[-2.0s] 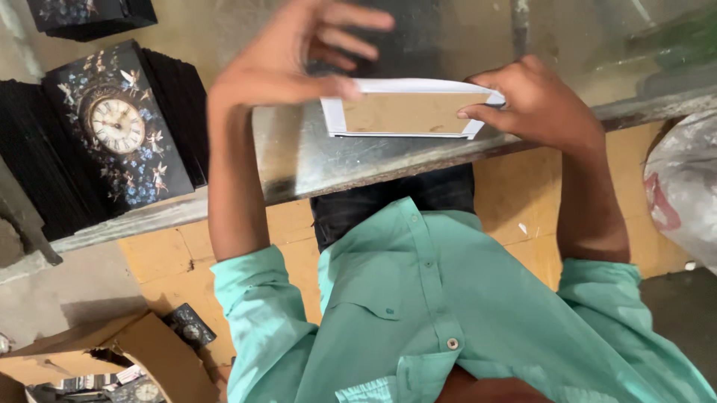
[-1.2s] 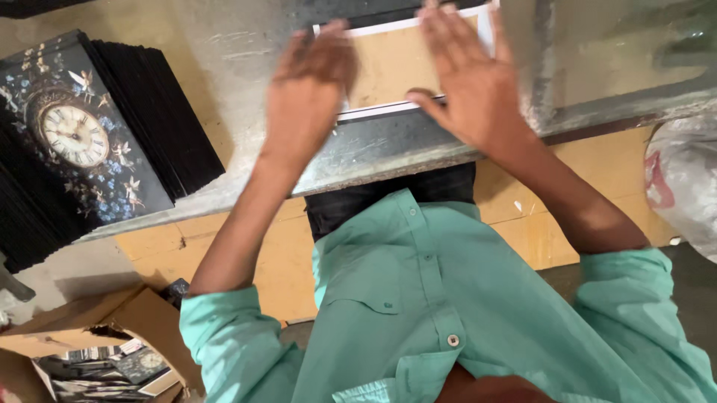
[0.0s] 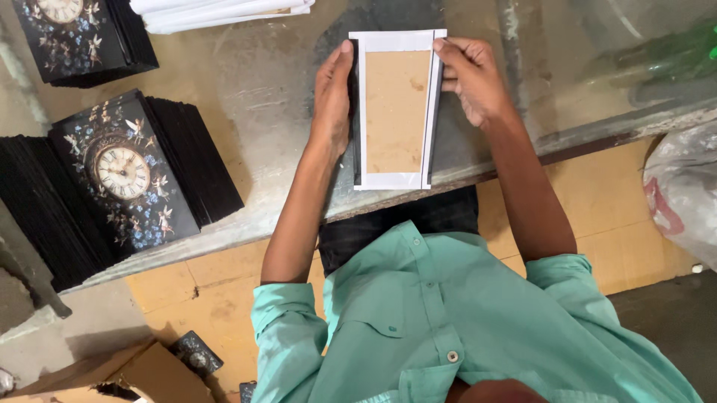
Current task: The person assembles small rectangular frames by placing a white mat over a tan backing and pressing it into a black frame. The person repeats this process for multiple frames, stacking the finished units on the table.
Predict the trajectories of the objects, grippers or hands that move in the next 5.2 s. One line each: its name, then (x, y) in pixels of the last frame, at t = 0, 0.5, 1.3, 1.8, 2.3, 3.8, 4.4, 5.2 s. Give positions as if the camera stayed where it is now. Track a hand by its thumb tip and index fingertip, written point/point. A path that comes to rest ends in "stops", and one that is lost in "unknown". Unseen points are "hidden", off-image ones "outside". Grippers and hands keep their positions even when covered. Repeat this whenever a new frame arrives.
tan board wrapped in black clock-print paper: (395, 110) (397, 106) (398, 128) (395, 137) (389, 131) (408, 124) (402, 142) (400, 139)
left hand: (348, 46)/(372, 49) (363, 44)/(373, 45) (369, 72)/(368, 62) unknown
right hand: (439, 40)/(423, 51) (427, 41)/(427, 48) (401, 129)/(397, 73) (393, 131)/(448, 58) (383, 169)/(449, 78) (463, 57)/(453, 85) (435, 83)/(433, 81) (438, 77)/(430, 78)

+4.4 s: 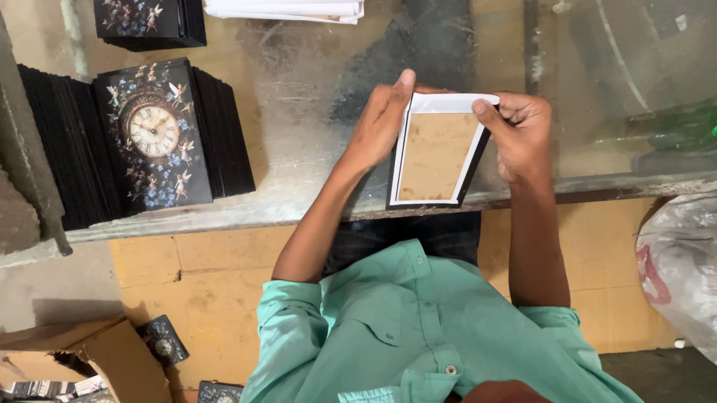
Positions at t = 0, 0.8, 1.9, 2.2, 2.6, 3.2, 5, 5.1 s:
tan board wrapped in black clock-print paper: (437, 152) (435, 150) (434, 154) (436, 154) (434, 153) (432, 156) (418, 144) (419, 146)
left hand: (412, 74)/(450, 93) (398, 73)/(439, 90) (418, 93)/(429, 104) (422, 94)/(430, 93) (415, 91)/(422, 108) (414, 103)/(421, 103) unknown
right hand: (477, 104)/(474, 102) (480, 99)/(472, 99) (470, 98)/(463, 97) (471, 98)/(463, 95) (473, 98)/(464, 97) (469, 98)/(461, 97) (420, 144)/(435, 109) (417, 145)/(445, 101)

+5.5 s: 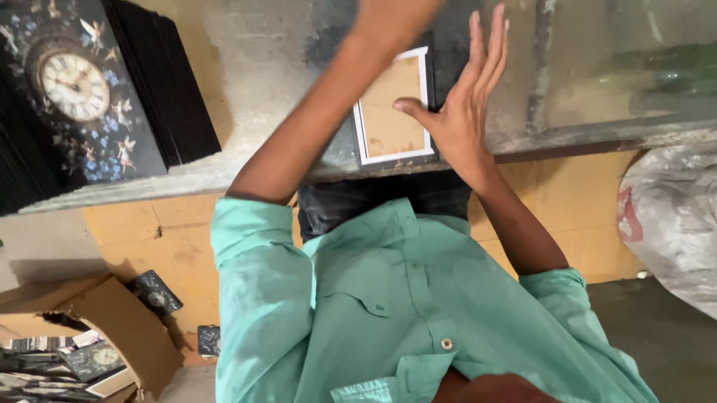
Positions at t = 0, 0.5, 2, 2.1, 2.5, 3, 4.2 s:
tan board wrapped in black clock-print paper: (393, 105) (401, 122) (87, 97) stops
left hand: (439, 12)/(449, 1) (435, 5)/outside outside outside outside outside outside
right hand: (397, 109)/(479, 34) (399, 117)/(480, 42) (412, 128)/(443, 92) (415, 131)/(441, 98) (419, 131)/(440, 104) (400, 87)/(405, 49) outside

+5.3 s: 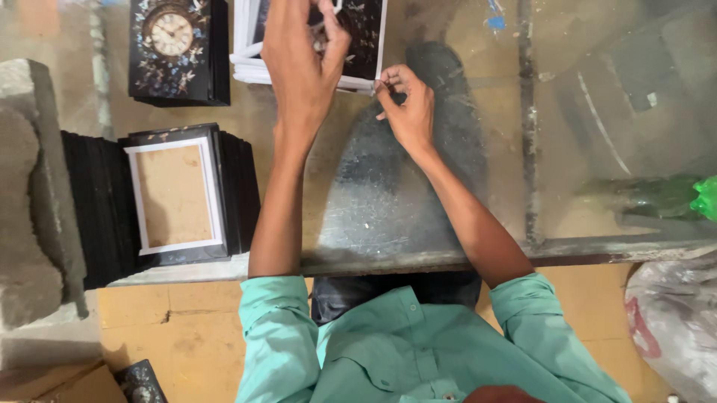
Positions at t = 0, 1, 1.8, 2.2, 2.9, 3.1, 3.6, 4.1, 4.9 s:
tan board wrapped in black clock-print paper: (314, 22) (431, 233) (423, 186) (422, 182) (418, 185) (416, 189) (428, 195) (451, 206) (433, 192)
left hand: (332, 16)/(322, 6) (406, 227)/(447, 187) (402, 168)/(415, 143) (403, 176)/(417, 154) (385, 193)/(352, 151) (392, 179)/(375, 140) (398, 166)/(386, 157) (414, 229)/(427, 210) (404, 176)/(419, 159)
right hand: (376, 82)/(379, 79) (439, 230)/(439, 208) (458, 160)/(450, 145) (427, 180)/(435, 143) (437, 201)/(494, 149) (409, 211)/(470, 150) (415, 215)/(506, 173) (446, 231)/(455, 194) (446, 181)/(446, 158)

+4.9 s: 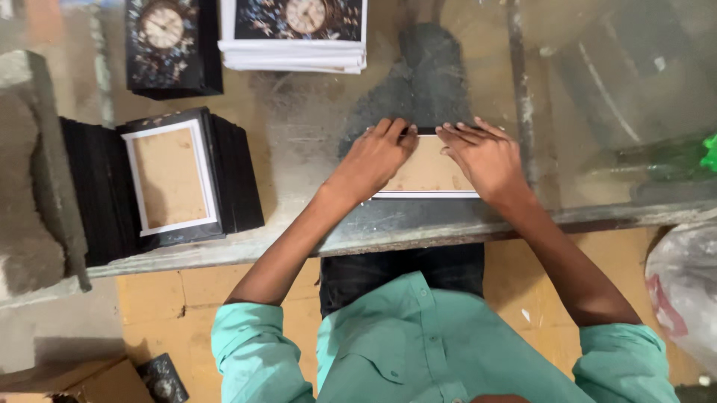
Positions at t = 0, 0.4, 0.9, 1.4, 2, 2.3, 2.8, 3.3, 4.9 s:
tan board wrapped in black clock-print paper: (429, 165) (429, 158) (427, 161) (428, 158) (445, 143) (420, 149) (426, 154) (424, 153) (404, 173)
left hand: (397, 151)/(411, 131) (380, 162)/(404, 139) (442, 181)/(429, 115) (409, 140)/(392, 101) (424, 143)/(396, 154) (380, 97)/(396, 101) (382, 93)/(402, 102) (400, 97)/(402, 96) unknown
right hand: (441, 152)/(440, 128) (450, 155)/(461, 123) (412, 188)/(431, 135) (453, 170)/(499, 126) (457, 154)/(478, 113) (464, 107)/(448, 117) (465, 89)/(452, 94) (450, 106)/(448, 94) (408, 161)/(459, 101)

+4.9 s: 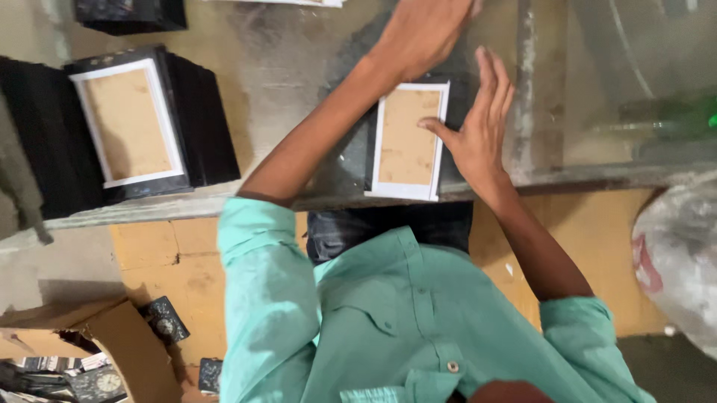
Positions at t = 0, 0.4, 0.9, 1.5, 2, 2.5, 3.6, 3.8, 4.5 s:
tan board wrapped in black clock-print paper: (408, 137) (407, 130) (415, 126) (419, 124) (503, 88) (444, 121) (429, 131) stops
right hand: (413, 122)/(478, 54) (410, 135)/(509, 53) (405, 158)/(492, 70) (411, 156)/(497, 75) (539, 72)/(563, 39) (511, 52)/(486, 59) (474, 77)/(465, 75) stops

